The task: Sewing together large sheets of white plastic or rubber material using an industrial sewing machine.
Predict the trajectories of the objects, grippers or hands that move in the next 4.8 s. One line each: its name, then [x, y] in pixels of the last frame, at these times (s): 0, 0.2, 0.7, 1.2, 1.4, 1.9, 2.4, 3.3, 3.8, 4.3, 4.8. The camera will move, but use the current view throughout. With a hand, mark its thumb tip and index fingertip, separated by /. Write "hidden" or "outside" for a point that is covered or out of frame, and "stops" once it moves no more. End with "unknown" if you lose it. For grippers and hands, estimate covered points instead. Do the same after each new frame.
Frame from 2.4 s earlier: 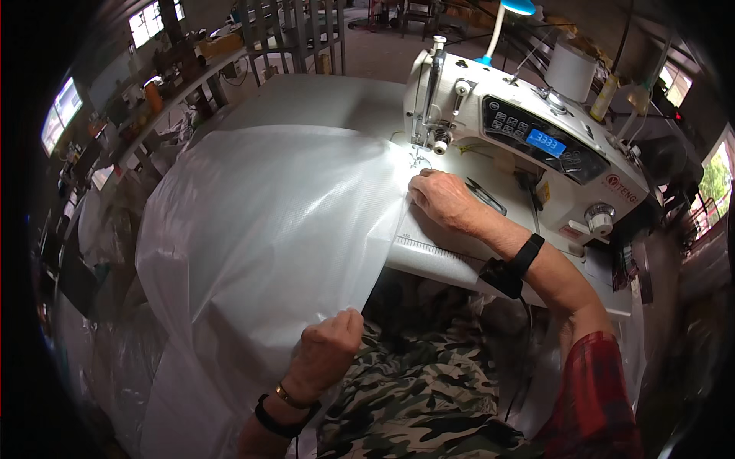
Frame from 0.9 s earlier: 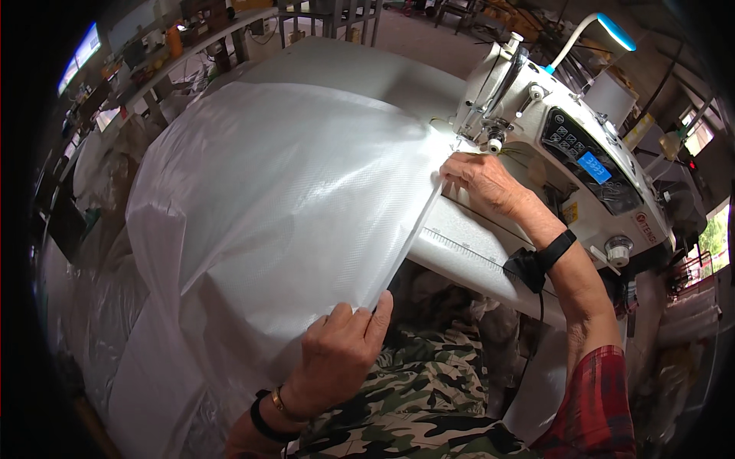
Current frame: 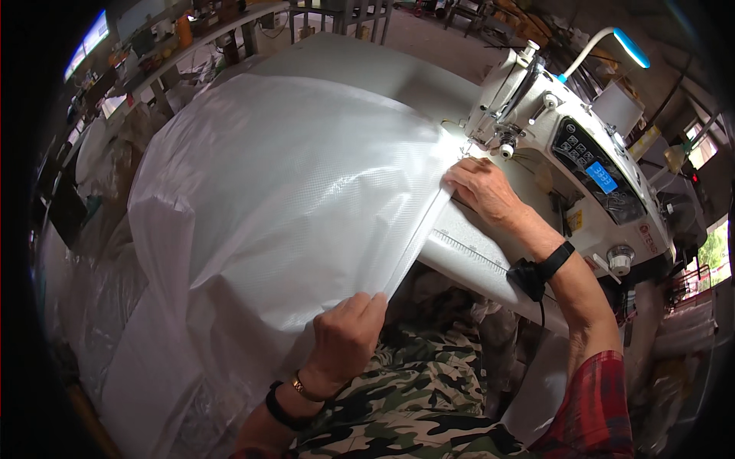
large white woven plastic sack with clear liner: [281, 207] [282, 206] [285, 207] [284, 209] [286, 215] [284, 219] [291, 219] [306, 210] [300, 215] [303, 208] [295, 195]
left hand: [383, 311]/[382, 296] [384, 303]/[382, 298] [365, 312]/[375, 298] [392, 321]/[398, 302] [412, 334]/[422, 310] [400, 332]/[407, 309] [397, 330]/[404, 307] [402, 307]/[407, 290] [417, 292]/[425, 272] [406, 297]/[406, 300] [398, 271]/[398, 276]
right hand: [460, 190]/[450, 182] [464, 190]/[450, 183] [459, 182]/[454, 181] [455, 183]/[451, 177] [456, 188]/[456, 175] [451, 195]/[466, 173] [449, 195]/[461, 176] [452, 187]/[454, 176] [380, 268]/[383, 243] [417, 308]/[414, 305] [427, 213]/[440, 196]

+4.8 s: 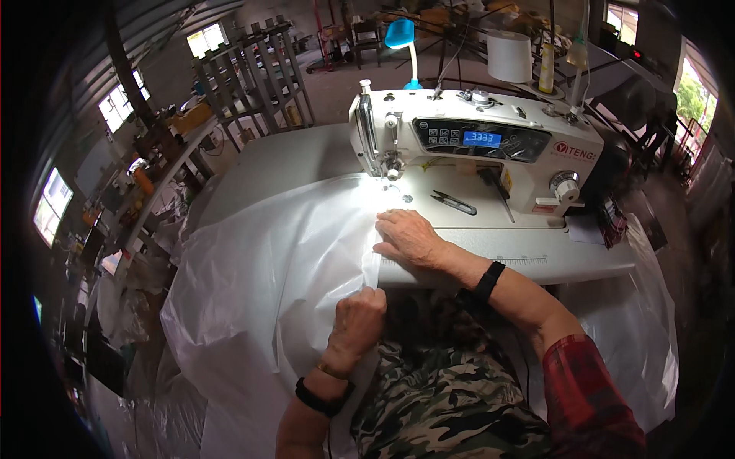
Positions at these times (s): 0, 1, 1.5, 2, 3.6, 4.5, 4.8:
large white woven plastic sack with clear liner: [276, 281] [277, 275] [270, 293] [276, 287] [280, 310] [293, 297] [292, 312]
left hand: [374, 302]/[376, 306] [349, 275]/[337, 250] [306, 267]/[298, 250] [306, 266]/[297, 246] [236, 363]/[202, 355] [335, 366]/[323, 362] [314, 353]/[309, 353]
right hand: [378, 249]/[383, 231] [389, 222]/[383, 210] [361, 352]/[354, 337] [349, 369]/[349, 366] [341, 281]/[343, 285] [311, 433]/[310, 424] [365, 349]/[366, 348]

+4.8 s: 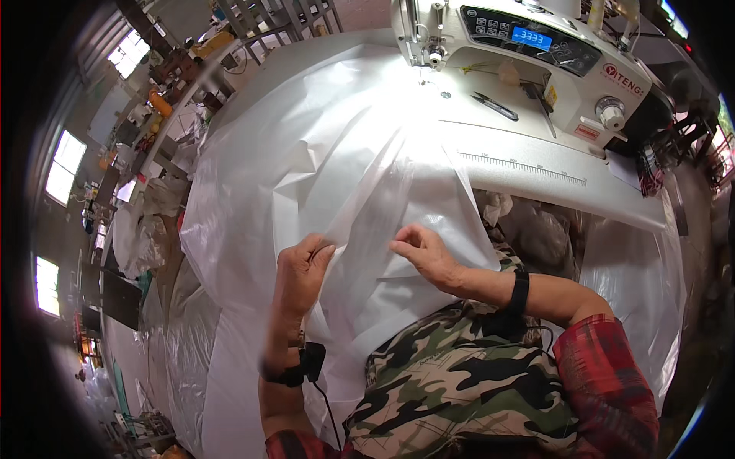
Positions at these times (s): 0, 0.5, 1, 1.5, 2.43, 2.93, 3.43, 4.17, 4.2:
large white woven plastic sack with clear liner: [310, 204] [326, 193] [329, 193] [329, 199] [336, 187] [317, 198] [325, 186] [311, 148] [309, 147]
left hand: [330, 249]/[324, 249] [350, 260]/[346, 253] [350, 271]/[352, 251] [363, 263]/[352, 248] [384, 262]/[389, 263] [383, 259]/[385, 268] [400, 268]/[401, 269] [327, 227]/[326, 221] [330, 224]/[330, 218]
right hand: [385, 252]/[386, 252] [376, 303]/[354, 289] [400, 287]/[396, 288] [404, 289]/[399, 291] [388, 315]/[390, 302] [480, 241]/[489, 230] [401, 312]/[409, 302] [334, 237]/[336, 228] [318, 248]/[317, 243]

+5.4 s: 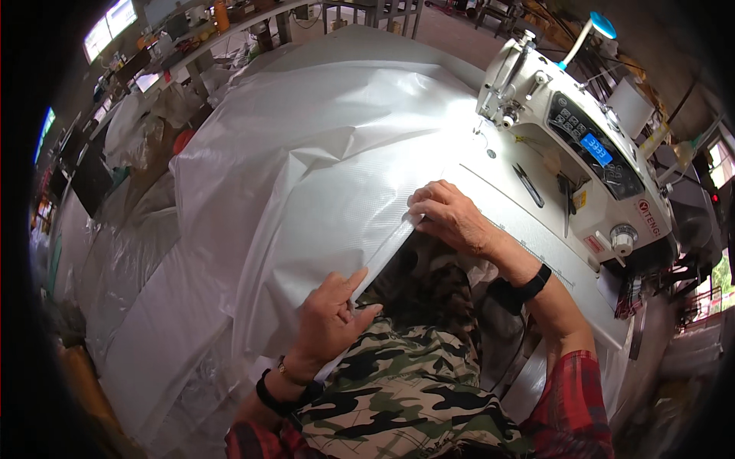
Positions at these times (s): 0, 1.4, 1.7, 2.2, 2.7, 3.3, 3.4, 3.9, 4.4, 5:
large white woven plastic sack with clear liner: [301, 195] [317, 164] [343, 148] [347, 133] [355, 125] [326, 148] [324, 146] [333, 147] [352, 176] [364, 189]
left hand: [364, 302]/[369, 276] [373, 293]/[373, 293] [393, 296]/[380, 297] [419, 224]/[409, 223] [454, 161]/[444, 161] [377, 143]/[385, 145] [376, 141]/[385, 147] [378, 141]/[384, 146] [377, 141]/[381, 143] [363, 161]/[367, 150]
right hand: [420, 226]/[419, 217] [441, 167]/[458, 150] [447, 176]/[464, 170] [441, 184]/[458, 159] [456, 168]/[459, 154] [455, 201]/[459, 184] [415, 248]/[417, 237] [332, 287]/[339, 281] [428, 335]/[445, 329] [358, 332]/[348, 331]

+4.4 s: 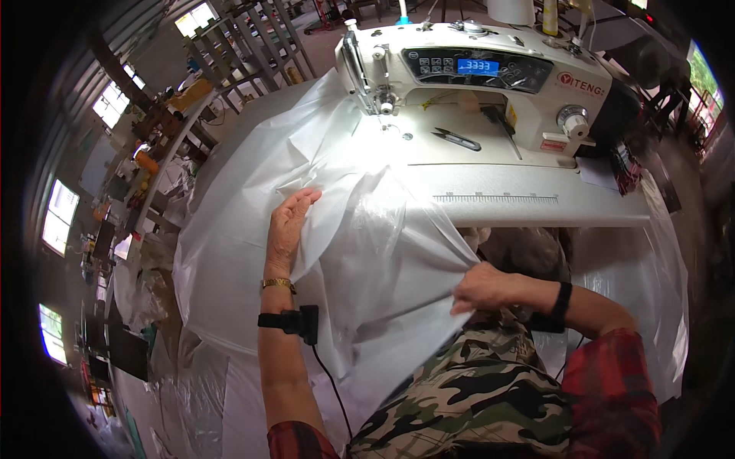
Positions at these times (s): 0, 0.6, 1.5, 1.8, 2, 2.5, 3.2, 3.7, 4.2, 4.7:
large white woven plastic sack with clear liner: [304, 235] [315, 241] [324, 239] [319, 242] [319, 243] [317, 238] [314, 239] [304, 246] [308, 236] [295, 224]
left hand: [307, 195]/[315, 192] [296, 223]/[300, 209] [390, 292]/[385, 296] [401, 299]/[398, 297] [400, 297]/[396, 294] [396, 295]/[399, 297] [387, 289]/[393, 296] [402, 293]/[401, 299] [390, 300]/[398, 302] [312, 273]/[311, 278]
right hand: [450, 321]/[464, 307] [379, 353]/[373, 356] [414, 316]/[405, 330] [409, 329]/[406, 340] [415, 328]/[413, 332] [398, 361]/[411, 351] [422, 340]/[436, 325] [439, 320]/[443, 316] [403, 364]/[412, 356] [357, 286]/[364, 271]

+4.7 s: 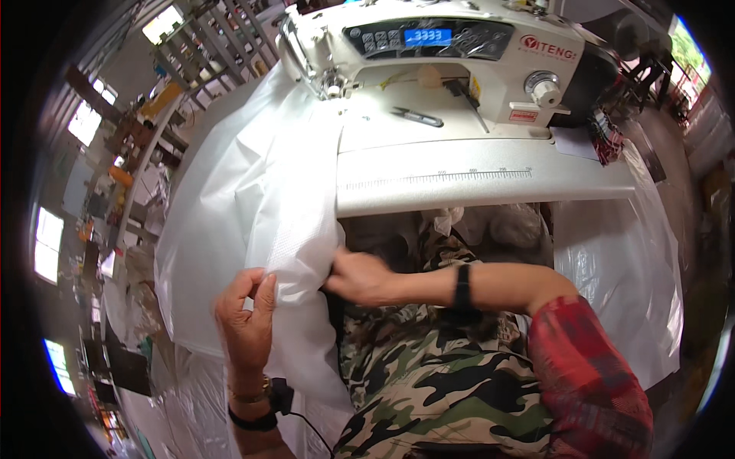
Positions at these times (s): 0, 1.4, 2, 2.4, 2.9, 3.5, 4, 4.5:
large white woven plastic sack with clear liner: [253, 224] [252, 283] [243, 272] [243, 273] [242, 256] [247, 221] [245, 214] [245, 215]
left hand: [269, 274]/[270, 278] [367, 324]/[344, 306] [344, 316]/[330, 293] [336, 307]/[335, 290] [327, 309]/[328, 295] [343, 298]/[346, 291] [328, 268]/[328, 271] [328, 261]/[330, 262]
right hand: [325, 280]/[332, 263] [366, 299]/[356, 297] [340, 281]/[343, 270] [346, 248]/[346, 230] [341, 200]/[333, 171] [338, 177]/[345, 150] [336, 180]/[342, 139] [335, 179]/[341, 140]

